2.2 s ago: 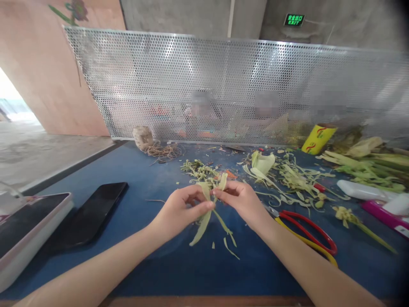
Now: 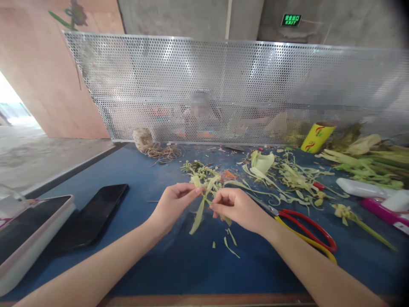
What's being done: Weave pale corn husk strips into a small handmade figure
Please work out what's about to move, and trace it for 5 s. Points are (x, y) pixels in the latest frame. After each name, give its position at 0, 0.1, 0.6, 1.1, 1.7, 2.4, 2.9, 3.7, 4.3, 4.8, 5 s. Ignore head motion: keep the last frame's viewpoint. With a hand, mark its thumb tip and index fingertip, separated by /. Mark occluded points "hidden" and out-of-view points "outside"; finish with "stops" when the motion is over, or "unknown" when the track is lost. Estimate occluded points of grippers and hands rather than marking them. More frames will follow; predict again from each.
pale green woven corn husk figure: (206, 197) (209, 198) (210, 203) (210, 199) (205, 198) (210, 202) (211, 201) (211, 204) (207, 198) (211, 199) (206, 200)
left hand: (205, 191)/(203, 195) (210, 201)/(205, 197) (211, 212)/(209, 197) (209, 195)/(214, 199) (202, 191)/(201, 198) (208, 209)/(206, 194) (213, 204)/(211, 196) (214, 214)/(213, 208) (211, 202)/(213, 209) (214, 207)/(216, 200) (210, 203)/(211, 201)
right hand: (212, 207)/(216, 212) (211, 204)/(215, 210) (213, 195)/(218, 203) (212, 194)/(213, 200) (209, 211)/(216, 219) (213, 195)/(219, 209) (212, 198)/(214, 202) (213, 200)/(214, 204) (213, 203)/(211, 195) (218, 205)/(216, 203) (220, 208)/(217, 199)

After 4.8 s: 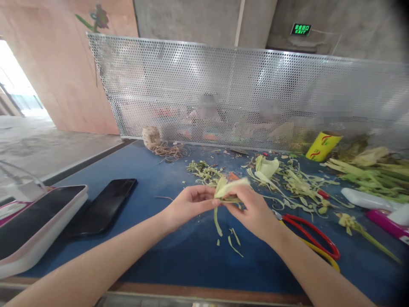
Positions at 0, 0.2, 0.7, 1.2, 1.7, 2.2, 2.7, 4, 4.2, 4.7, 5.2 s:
pale green woven corn husk figure: (219, 196) (214, 197) (216, 200) (214, 202) (214, 203) (216, 202) (215, 201) (214, 195) (215, 192) (214, 191) (213, 198)
left hand: (222, 204)/(224, 198) (218, 200)/(219, 199) (215, 205)/(218, 202) (210, 206)/(217, 187) (214, 207)/(211, 188) (216, 210)/(211, 190) (220, 211)/(212, 194) (217, 196)/(211, 190) (216, 196)/(214, 189) (212, 192)/(209, 187) (214, 198)/(209, 194)
right hand: (226, 203)/(224, 201) (228, 206)/(225, 197) (218, 202)/(219, 199) (217, 206)/(213, 204) (217, 205)/(216, 204) (217, 202)/(217, 203) (218, 204)/(216, 204) (219, 207)/(214, 207) (221, 196)/(219, 195) (227, 194)/(235, 173) (223, 209)/(212, 211)

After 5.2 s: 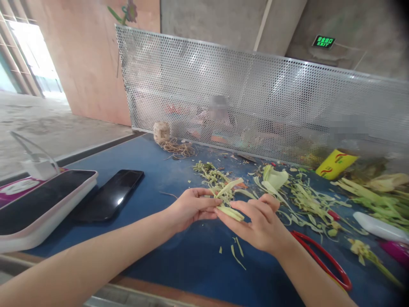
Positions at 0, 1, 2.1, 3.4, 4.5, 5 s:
pale green woven corn husk figure: (222, 202) (225, 198) (228, 200) (229, 209) (221, 208) (221, 209)
left hand: (223, 202)/(217, 197) (227, 205)/(226, 202) (230, 201)/(224, 204) (226, 215)/(231, 217) (226, 205)/(226, 217) (226, 204)/(223, 219)
right hand: (231, 215)/(219, 216) (231, 202)/(230, 203) (235, 203)/(228, 203) (234, 196)/(232, 194) (231, 210)/(223, 206) (228, 213)/(225, 218)

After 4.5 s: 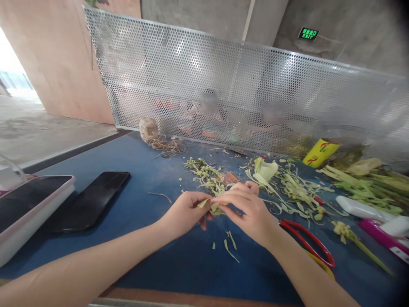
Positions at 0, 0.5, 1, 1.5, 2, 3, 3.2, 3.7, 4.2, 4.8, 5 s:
pale green woven corn husk figure: (212, 206) (213, 206) (214, 204) (213, 203) (215, 203) (214, 196) (213, 197) (211, 200) (211, 196) stops
left hand: (217, 202)/(217, 214) (217, 201)/(214, 217) (218, 201)/(217, 216) (217, 198)/(217, 211) (218, 199)/(220, 210) (215, 193)/(219, 204) (213, 191)/(218, 200) (215, 196)/(219, 206) (213, 193)/(223, 198) (214, 193)/(223, 198) (218, 196)/(227, 200)
right hand: (222, 207)/(214, 203) (219, 210)/(217, 215) (220, 206)/(221, 213) (221, 209)/(214, 208) (220, 207)/(216, 206) (220, 202)/(219, 197) (218, 206)/(214, 199) (220, 208)/(212, 207) (218, 207)/(218, 189) (220, 203)/(221, 185) (223, 202)/(221, 184)

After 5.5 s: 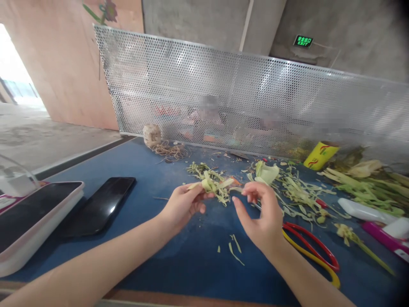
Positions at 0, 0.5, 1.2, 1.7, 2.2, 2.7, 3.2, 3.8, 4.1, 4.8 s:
pale green woven corn husk figure: (212, 186) (217, 194) (218, 194) (221, 194) (218, 195) (221, 195) (224, 194) (226, 201) (221, 202) (218, 195)
left hand: (207, 187)/(212, 191) (209, 191)/(211, 195) (217, 193)/(222, 192) (219, 192)/(220, 203) (212, 187)/(215, 193) (210, 189)/(208, 191) (208, 183)/(203, 189) (219, 194)/(219, 192) (222, 201)/(223, 206) (213, 190)/(216, 191)
right hand: (237, 201)/(240, 189) (223, 206)/(221, 213) (225, 195)/(218, 188) (227, 191)/(217, 181) (228, 186)/(219, 190) (229, 186)/(231, 197) (238, 182)/(240, 195) (228, 194)/(223, 199) (224, 198)/(224, 187) (230, 191)/(226, 192)

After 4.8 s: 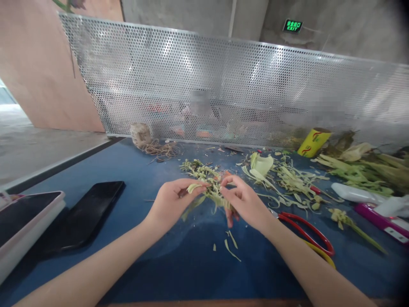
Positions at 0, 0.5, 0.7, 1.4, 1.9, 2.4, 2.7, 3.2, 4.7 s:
pale green woven corn husk figure: (210, 193) (217, 197) (215, 199) (216, 193) (217, 195) (216, 193) (215, 192) (218, 204) (215, 202)
left hand: (204, 189)/(207, 190) (213, 199)/(208, 191) (216, 204)/(204, 211) (207, 194)/(207, 211) (201, 194)/(201, 201) (197, 192)/(196, 199) (201, 193)/(197, 199) (207, 192)/(207, 193) (213, 214)/(206, 223)
right hand: (222, 188)/(218, 188) (214, 197)/(214, 204) (215, 194)/(213, 201) (219, 191)/(213, 195) (223, 199)/(219, 192) (226, 196)/(225, 193) (225, 198)/(221, 191) (219, 197)/(218, 203) (215, 200)/(216, 205)

